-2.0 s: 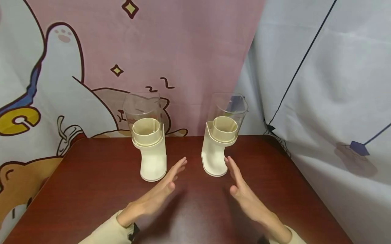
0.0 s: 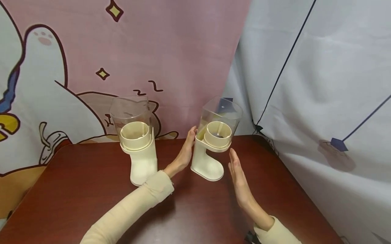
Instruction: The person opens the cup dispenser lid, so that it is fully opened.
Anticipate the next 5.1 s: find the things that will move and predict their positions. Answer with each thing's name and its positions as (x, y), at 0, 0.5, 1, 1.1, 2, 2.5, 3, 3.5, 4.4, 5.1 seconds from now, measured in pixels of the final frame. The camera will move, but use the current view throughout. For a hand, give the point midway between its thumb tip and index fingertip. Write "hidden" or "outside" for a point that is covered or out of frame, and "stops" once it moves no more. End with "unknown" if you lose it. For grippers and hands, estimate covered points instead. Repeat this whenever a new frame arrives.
cream cup dispenser base: (211, 150) (215, 151) (213, 152) (213, 152) (214, 169) (209, 186) stops
clear plastic dispenser lid: (220, 122) (223, 124) (223, 124) (223, 124) (226, 142) (220, 160) (215, 159) (216, 158) (218, 156) (224, 153)
left hand: (199, 130) (208, 143) (208, 142) (209, 140) (213, 160) (207, 177) (205, 180) stops
right hand: (239, 153) (238, 147) (240, 143) (239, 140) (226, 156) (232, 166) (237, 148) (234, 147) (235, 148) (242, 143)

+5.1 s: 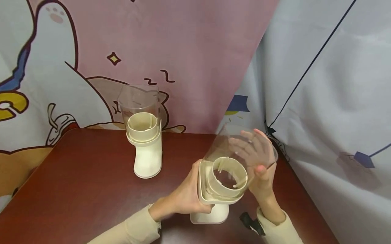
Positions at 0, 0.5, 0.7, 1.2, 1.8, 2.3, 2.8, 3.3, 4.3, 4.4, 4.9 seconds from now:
cream cup dispenser base: (218, 190) (218, 190) (219, 191) (218, 191) (218, 191) (218, 192) (215, 189) (214, 189) (227, 154) (228, 151) (230, 145)
clear plastic dispenser lid: (242, 159) (266, 148) (281, 135) (265, 152) stops
left hand: (215, 184) (215, 185) (216, 186) (215, 185) (215, 185) (211, 180) (205, 169) (194, 174) (231, 126) (233, 122) (230, 118)
right hand: (261, 148) (300, 135) (311, 126) (282, 142) (276, 145) (269, 148) unknown

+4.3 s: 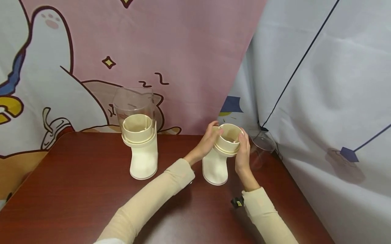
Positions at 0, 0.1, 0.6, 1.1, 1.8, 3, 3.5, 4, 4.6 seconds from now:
cream cup dispenser base: (221, 153) (222, 150) (224, 144) stops
cream cup dispenser base: (141, 146) (141, 146) (141, 146) (141, 146) (141, 146) (139, 147) (139, 148) (142, 149) (142, 164)
clear plastic dispenser lid: (134, 114) (134, 114) (134, 114) (134, 114) (134, 114) (137, 117) (135, 118) (139, 120) (138, 134)
left hand: (225, 126) (226, 122) (224, 119) (207, 146) (162, 169) (120, 132) (120, 123) (131, 132) (141, 157)
right hand: (245, 131) (246, 127) (249, 123) (259, 150) (223, 165) (159, 136) (159, 143) (156, 131) (149, 148)

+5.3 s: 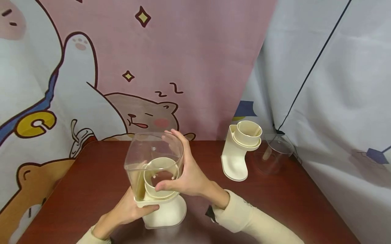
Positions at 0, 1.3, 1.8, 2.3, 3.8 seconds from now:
clear plastic dispenser lid: (155, 165) (156, 164) (191, 130) (193, 151) (193, 151)
left hand: (161, 190) (155, 194) (151, 187) (151, 187) (144, 179)
right hand: (170, 158) (167, 150) (210, 116) (197, 136) (168, 162)

